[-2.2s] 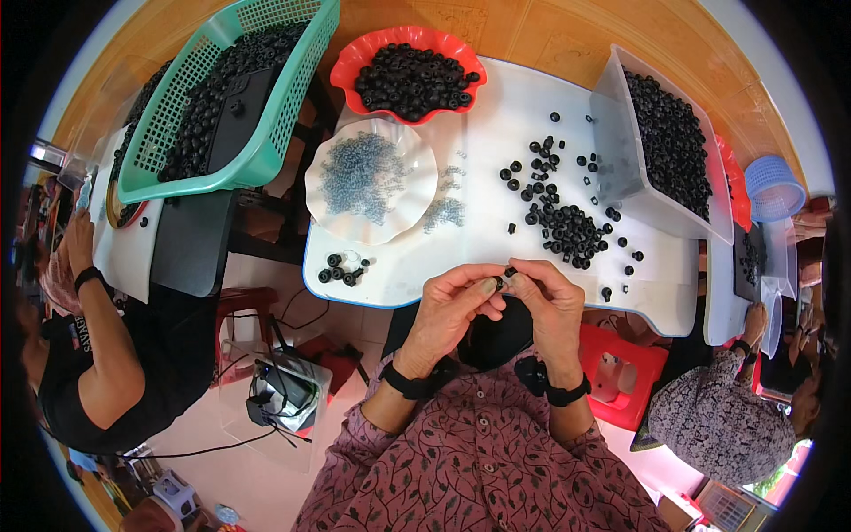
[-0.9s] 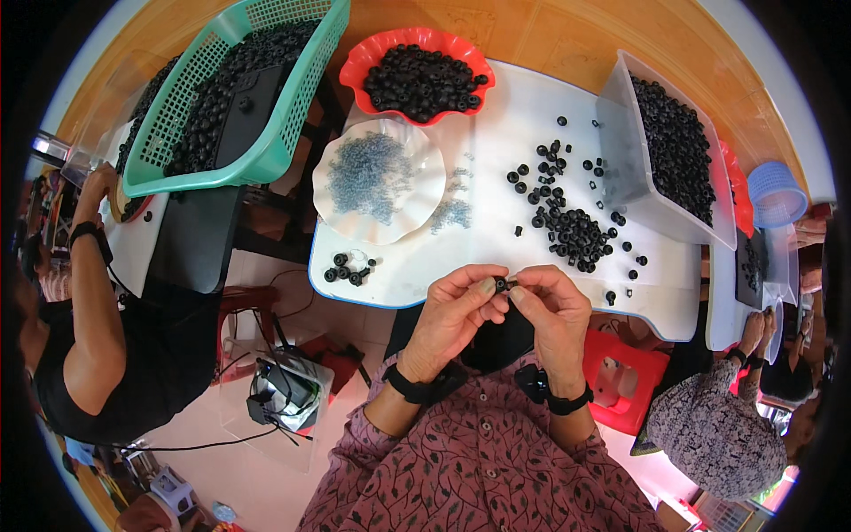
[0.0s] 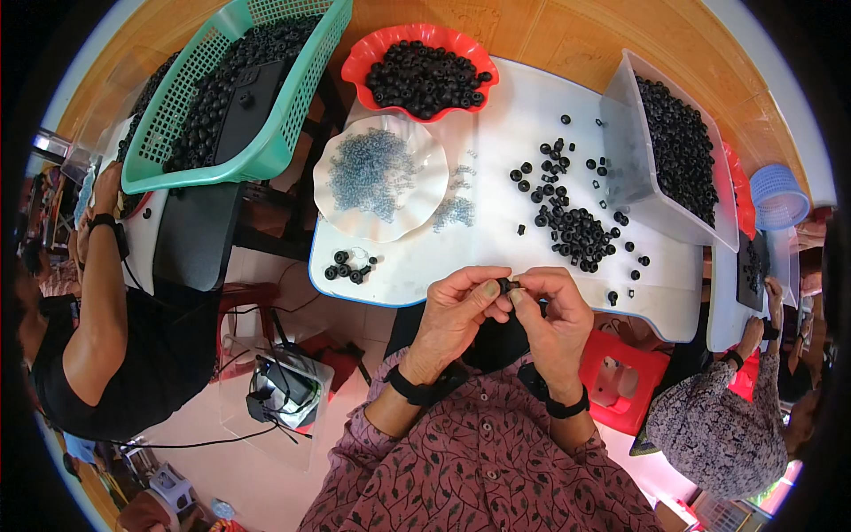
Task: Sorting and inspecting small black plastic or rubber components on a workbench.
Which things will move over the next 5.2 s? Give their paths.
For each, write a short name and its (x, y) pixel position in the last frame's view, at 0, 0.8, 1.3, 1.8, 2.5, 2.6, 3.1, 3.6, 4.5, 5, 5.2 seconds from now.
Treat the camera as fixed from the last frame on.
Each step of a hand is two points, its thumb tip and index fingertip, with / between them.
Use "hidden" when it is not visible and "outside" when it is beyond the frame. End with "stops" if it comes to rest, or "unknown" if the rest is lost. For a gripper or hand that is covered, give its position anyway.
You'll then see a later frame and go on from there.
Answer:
black round plastic cap: (503, 285) (503, 288) (504, 289) (503, 287) (494, 285) (493, 284) (490, 284) (482, 292) (459, 137) hidden hidden
left hand: (491, 286)/(505, 269) (492, 288)/(502, 272) (494, 294)/(503, 276) (493, 291)/(502, 273) (500, 290)/(500, 275) (498, 289)/(499, 273) (489, 287)/(496, 270) (478, 293)/(489, 279) (438, 132)/(466, 145) (461, 216)/(470, 211) (454, 251)/(459, 243)
right hand: (519, 293)/(525, 282) (515, 296)/(524, 283) (518, 297)/(529, 284) (514, 294)/(526, 279) (506, 297)/(511, 276) (506, 295)/(511, 274) (477, 304)/(502, 264) (455, 305)/(476, 266) (515, 281)/(524, 266) (526, 278)/(529, 269) (533, 261)/(534, 250)

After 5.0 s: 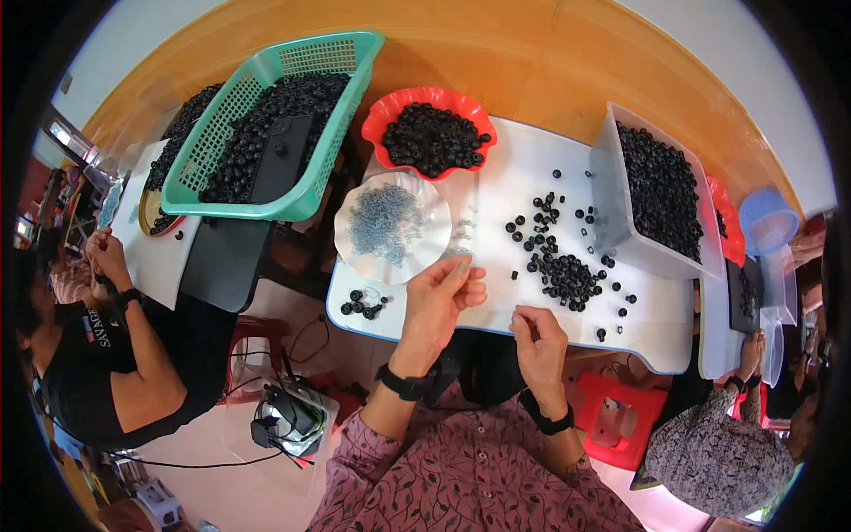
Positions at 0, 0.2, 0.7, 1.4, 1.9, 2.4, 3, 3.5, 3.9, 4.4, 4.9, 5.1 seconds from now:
small metal spring: hidden hidden hidden hidden hidden hidden hidden hidden hidden (442, 299) (456, 308) (460, 308)
left hand: (460, 263)/(468, 259) (454, 293)/(459, 287) (454, 300)/(445, 286) (454, 304)/(449, 289) (443, 294)/(445, 286) (443, 299)/(444, 286) (438, 306)/(433, 288) (441, 303)/(436, 286) (440, 301)/(437, 296) (435, 300)/(433, 297) (447, 304)/(448, 303) (452, 305)/(453, 306)
right hand: (519, 318)/(521, 310) (525, 303)/(525, 293) (514, 283)/(519, 276) (512, 296)/(520, 291) (512, 296)/(519, 290) (515, 296)/(518, 287) (516, 297)/(518, 288) (518, 294)/(523, 278) (521, 298)/(528, 281) (483, 309)/(482, 297) (466, 306)/(458, 313) (470, 308)/(463, 313)

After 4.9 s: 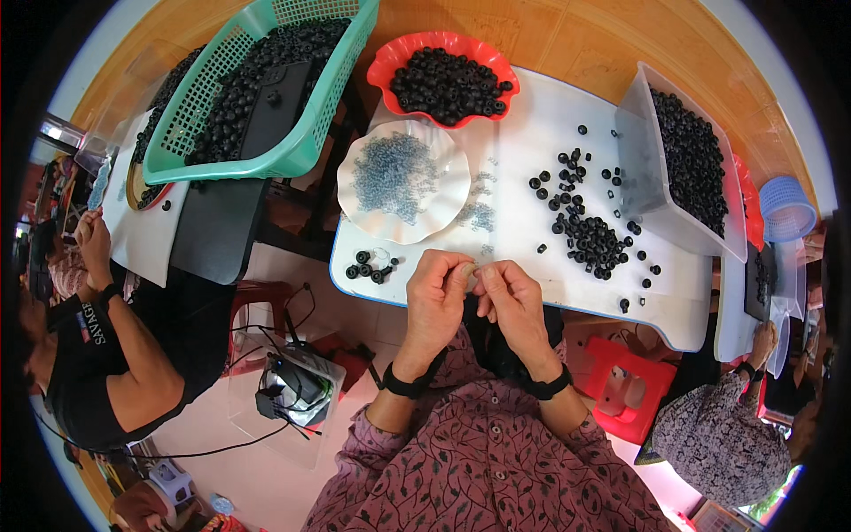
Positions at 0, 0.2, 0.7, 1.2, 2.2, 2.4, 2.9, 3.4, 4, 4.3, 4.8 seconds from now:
black round plastic cap: (557, 227) (557, 227) (557, 227) (557, 227) (557, 227) (555, 228) (557, 236) (536, 274) (520, 286) (520, 287) (525, 295)
small metal spring: (476, 271) (480, 272) (490, 274) (515, 276) (553, 269) (561, 268) (567, 269) (553, 279) (533, 292) (532, 294) hidden
left hand: (466, 267)/(466, 265) (472, 268)/(472, 269) (479, 265)/(474, 278) (473, 254)/(473, 247) (544, 248)/(546, 244) (555, 235)/(550, 223) (556, 247)/(556, 228) (535, 284)/(538, 264) (507, 283)/(520, 269) (506, 283)/(523, 271) (514, 294)/(524, 281)
right hand: (488, 270)/(477, 276) (492, 272)/(483, 277) (498, 275)/(503, 271) (527, 282)/(520, 283) (559, 276)/(552, 276) (567, 275)/(562, 271) (572, 277)/(568, 272) (562, 286)/(561, 280) (544, 299)/(543, 293) (543, 300)/(542, 294) (538, 303)/(539, 298)

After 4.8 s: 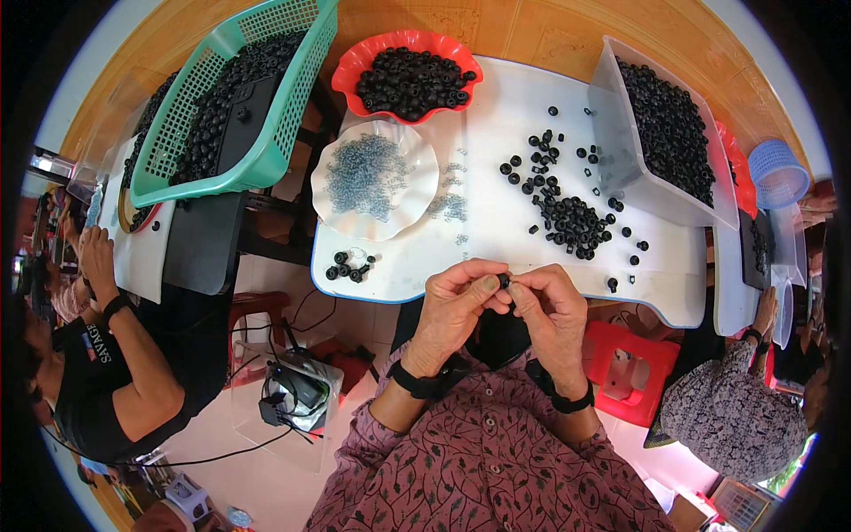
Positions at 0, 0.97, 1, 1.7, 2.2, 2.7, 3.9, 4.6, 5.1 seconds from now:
small black plastic insert: (533, 229) (533, 229) (533, 229) (534, 229) (527, 240) (519, 264) (513, 287) stops
right hand: (517, 288)/(518, 283) (510, 285)/(510, 285) (510, 285)/(510, 285) (540, 233)/(545, 228) (530, 245)/(533, 238) (525, 270)/(522, 252) (517, 293)/(522, 281) stops

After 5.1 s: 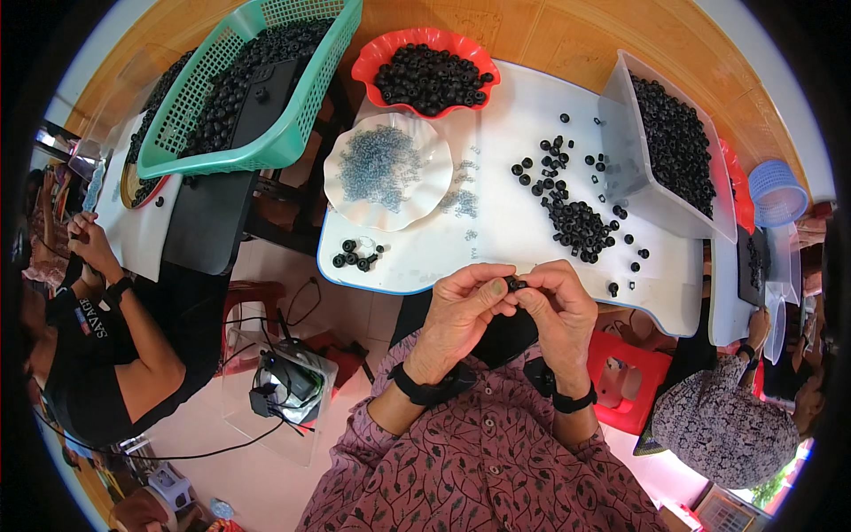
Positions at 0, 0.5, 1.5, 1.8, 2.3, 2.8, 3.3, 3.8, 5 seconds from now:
right hand: (520, 292)/(527, 281) (516, 289)/(526, 281) (521, 289)/(527, 280) (521, 289)/(528, 282) (520, 290)/(527, 282) (514, 293)/(519, 283) (503, 289)/(507, 259) (484, 290)/(493, 261) (499, 298)/(505, 260)

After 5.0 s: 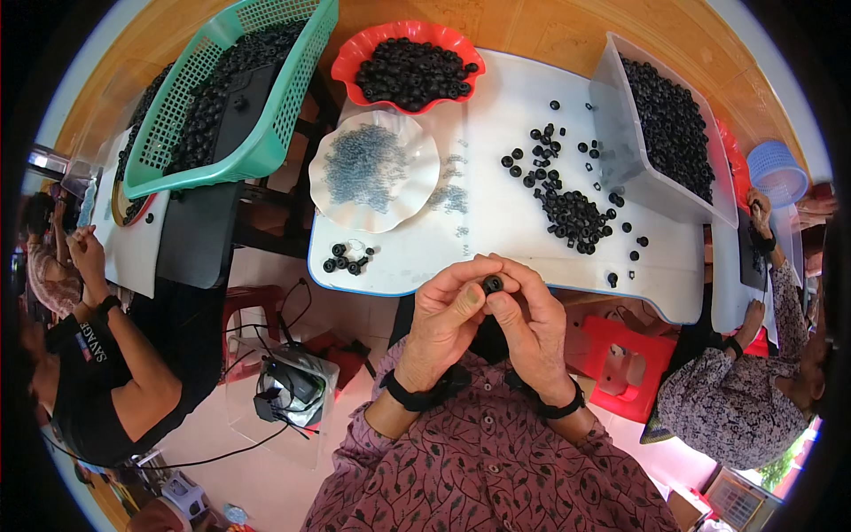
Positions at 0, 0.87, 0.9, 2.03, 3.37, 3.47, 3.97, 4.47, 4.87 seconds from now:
black round plastic cap: (492, 285) hidden hidden (525, 338) (514, 328) (516, 328) (541, 343) (537, 338) (537, 322)
left hand: (475, 288)/(494, 265) (497, 295)/(502, 275) (498, 297)/(504, 276) (523, 351)/(527, 318) unknown
right hand: (492, 298)/(497, 258) (509, 308)/(512, 291) (511, 309)/(513, 293) (544, 348)/(547, 331) (533, 338)/(536, 323) (534, 337)/(537, 322) (556, 347)/(558, 337) (551, 344)/(555, 335) (548, 329)/(554, 321)

